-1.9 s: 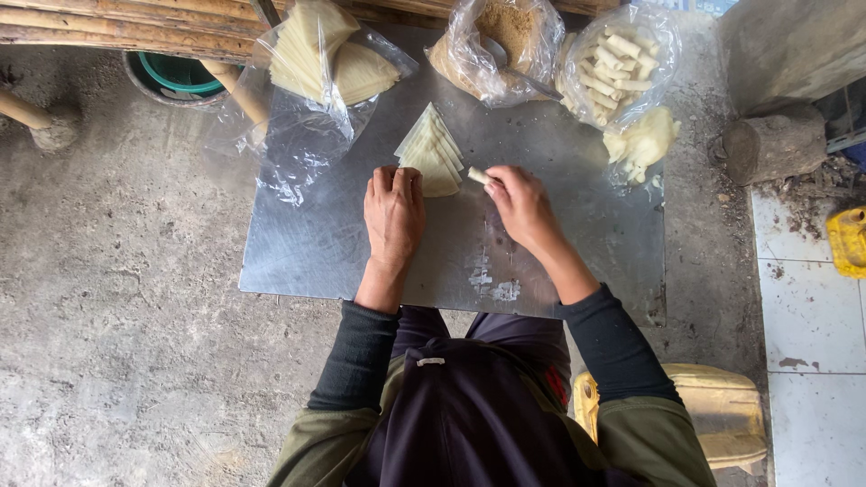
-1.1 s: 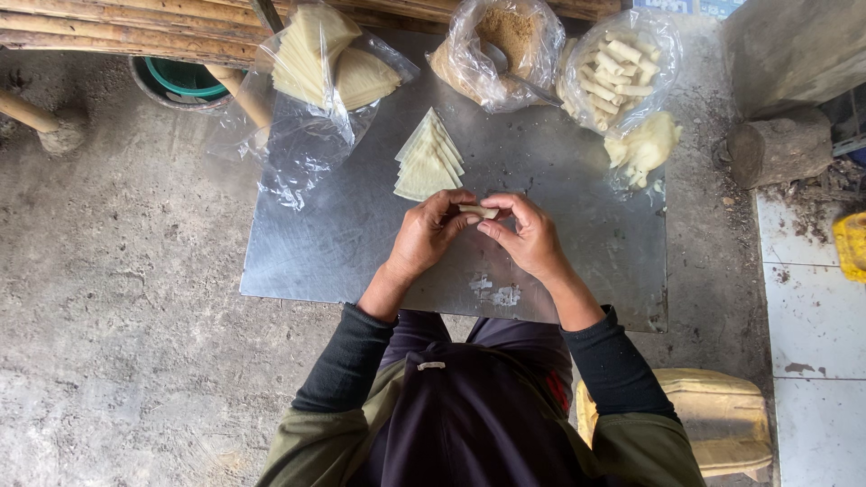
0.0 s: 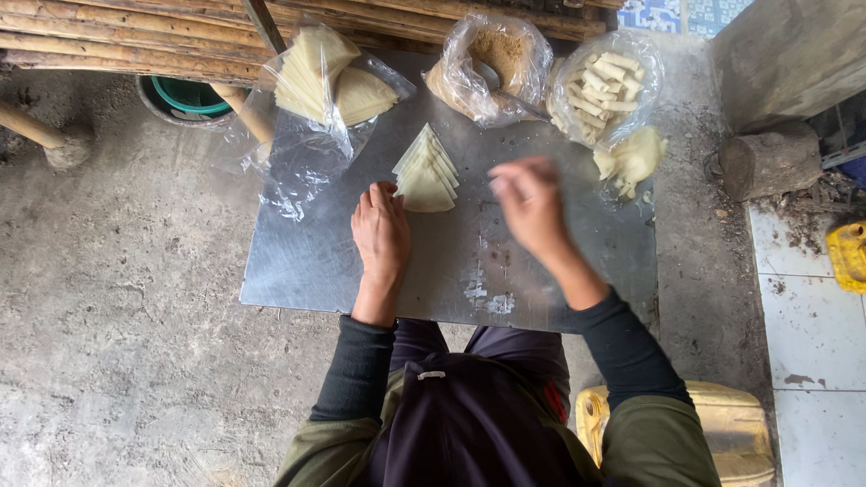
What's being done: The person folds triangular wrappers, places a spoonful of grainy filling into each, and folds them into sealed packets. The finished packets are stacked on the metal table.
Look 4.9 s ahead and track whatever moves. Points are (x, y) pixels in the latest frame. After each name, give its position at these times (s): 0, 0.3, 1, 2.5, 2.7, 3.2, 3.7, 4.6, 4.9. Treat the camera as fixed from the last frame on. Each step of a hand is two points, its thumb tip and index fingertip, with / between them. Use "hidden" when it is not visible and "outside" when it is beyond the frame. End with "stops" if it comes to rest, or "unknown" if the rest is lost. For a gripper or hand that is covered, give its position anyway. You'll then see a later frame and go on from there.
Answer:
pale triangular pastry wrapper: (428, 188) (423, 186) (516, 163) (473, 235) stops
metal spoon: (507, 93) (507, 93) (507, 93) (514, 80) (526, 79) (546, 111) (522, 241) (564, 145) (517, 87)
left hand: (398, 197)/(390, 189) (406, 190)/(393, 181) (413, 189)/(412, 183) (445, 238)/(435, 233) (445, 238)/(435, 233) (445, 239)/(438, 233) (445, 241)/(438, 235) (446, 238)/(441, 233) (449, 240)/(448, 231)
right hand: (498, 182)/(496, 176) (417, 218)/(426, 194) (511, 179)/(513, 175) (530, 85)/(525, 74) (562, 77)/(551, 73) (602, 124)/(590, 118) (563, 251)/(549, 244) (605, 175)/(600, 164) (528, 86)/(526, 76)

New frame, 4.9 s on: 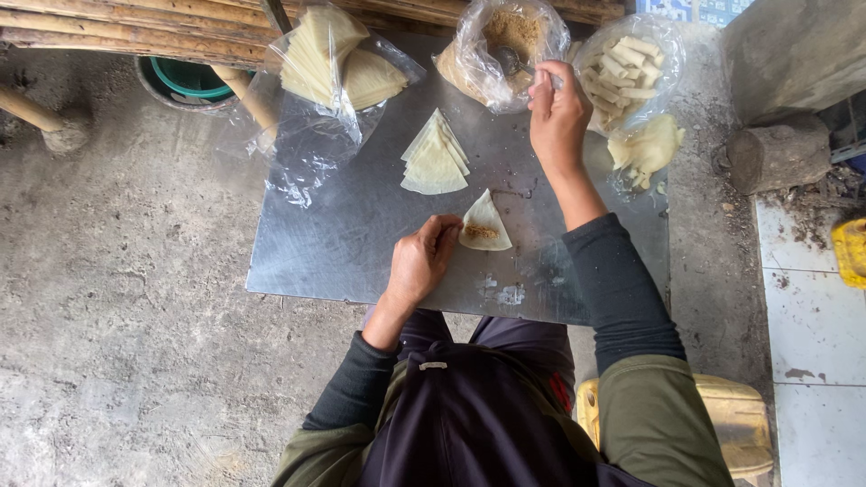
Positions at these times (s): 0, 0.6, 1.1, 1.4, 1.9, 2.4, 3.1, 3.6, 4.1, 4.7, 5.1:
left hand: (456, 230)/(455, 220) (463, 237)/(460, 227) (465, 238)/(465, 226) (466, 238)/(467, 226) (471, 238)/(471, 221) (475, 246)/(475, 230) (474, 241)/(475, 225) (477, 217)/(469, 208) (473, 224)/(468, 220) (471, 218)/(466, 212) (470, 212)/(467, 208)
right hand: (540, 72)/(538, 61) (512, 259)/(516, 243) (503, 249)/(502, 237) (509, 241)/(500, 233) (491, 237)/(492, 220) (482, 255)/(485, 238) (490, 230)/(490, 226) (479, 236)/(485, 228) (477, 240)/(487, 223) (481, 230)/(487, 223) (483, 221)/(488, 210)

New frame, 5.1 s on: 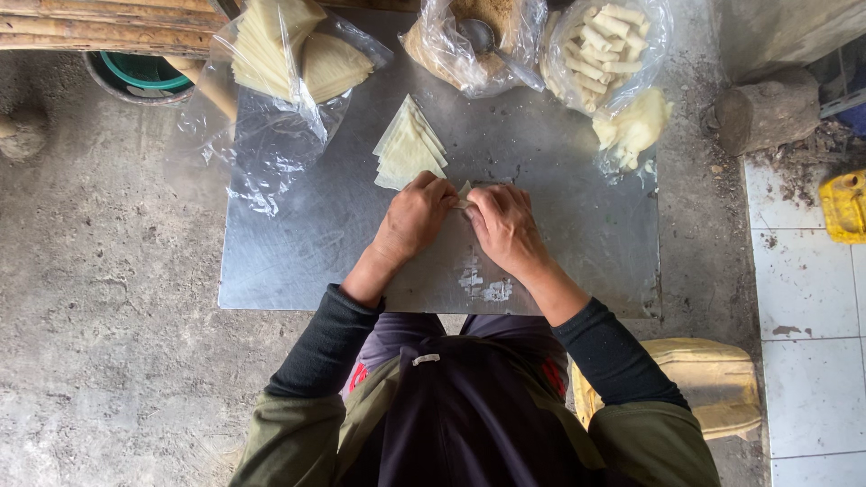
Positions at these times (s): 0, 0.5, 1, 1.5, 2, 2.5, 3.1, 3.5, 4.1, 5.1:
pale triangular pastry wrapper: (463, 199) (464, 192) (464, 174) (509, 133) hidden hidden hidden hidden hidden hidden
clear plastic bag of rolled packets: (604, 50) (604, 50) (604, 50) (604, 50) (604, 50) (590, 51) (586, 44) (589, 32) (589, 33) (607, 23)
left hand: (454, 200)/(451, 196) (453, 193)/(450, 190) (451, 182)/(457, 163) (459, 174)/(455, 157) (469, 156)/(464, 144) (534, 33)/(526, 19) outside outside outside (379, 178)/(366, 168)
right hand: (467, 209)/(472, 198) (466, 209)/(471, 185) (467, 191)/(473, 149) (515, 140)/(519, 135) (612, 36)/(629, 3) (603, 61)/(614, 72) (645, 6)/(639, 23) (656, 0)/(648, 27) (655, 7)/outside (449, 204)/(449, 185)

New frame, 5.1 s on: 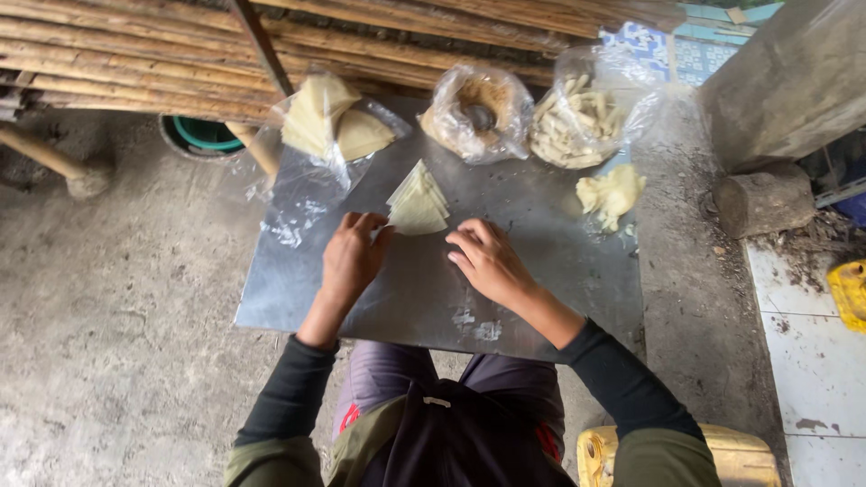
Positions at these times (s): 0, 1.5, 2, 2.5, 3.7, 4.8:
pale triangular pastry wrapper: (417, 208) (460, 191) (461, 228) (466, 243) (464, 250) (464, 250)
metal spoon: (495, 133) (495, 133) (495, 133) (495, 133) (500, 124) (513, 231)
left hand: (390, 229)/(380, 219) (413, 201)/(410, 196) (435, 230)/(439, 225) (445, 244)/(443, 236) (439, 258)/(435, 250) (440, 246)/(433, 241)
right hand: (451, 256)/(452, 239) (463, 174)/(466, 176) (464, 241)/(463, 237) (498, 196)/(517, 190) (520, 133)/(518, 125) (557, 231)/(548, 226)

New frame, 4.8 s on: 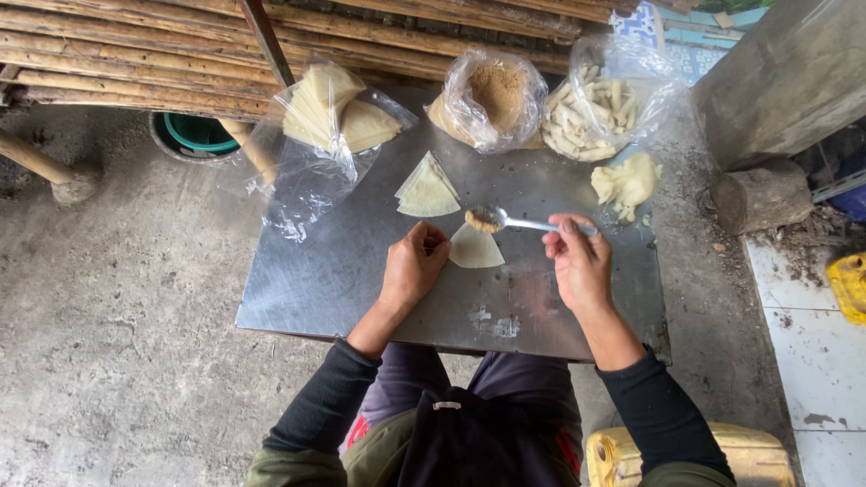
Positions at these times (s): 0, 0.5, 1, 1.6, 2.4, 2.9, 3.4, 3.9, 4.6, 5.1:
metal spoon: (526, 223) (518, 244) (520, 248) (561, 116) (515, 118) stops
left hand: (446, 243)/(439, 238) (445, 242)/(439, 236) (447, 242)/(441, 237) (454, 244)/(447, 235) (460, 245)/(459, 236) (453, 242)/(452, 230) (448, 250)/(440, 243) (460, 251)/(457, 245) (467, 253)/(461, 243) (468, 255)/(469, 246)
right hand: (567, 225)/(558, 220) (550, 256)/(539, 248) (551, 263)/(542, 256) (594, 114)/(589, 111) (516, 269)/(515, 251) (506, 257)/(507, 250) (502, 258)/(502, 251) (500, 257)/(500, 252) (498, 253)/(499, 247) (488, 257)/(487, 246)

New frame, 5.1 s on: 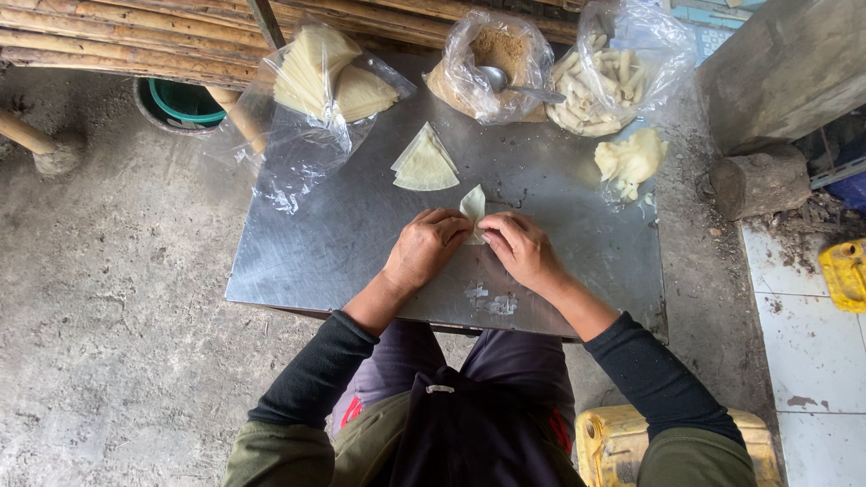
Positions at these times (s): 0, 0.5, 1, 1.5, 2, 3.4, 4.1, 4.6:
left hand: (465, 233)/(466, 223) (466, 234)/(469, 221) (464, 247)/(467, 233) (465, 252)/(466, 235) (469, 233)/(464, 220) (465, 227)/(458, 219) (464, 220)/(457, 211) (463, 220)/(461, 209)

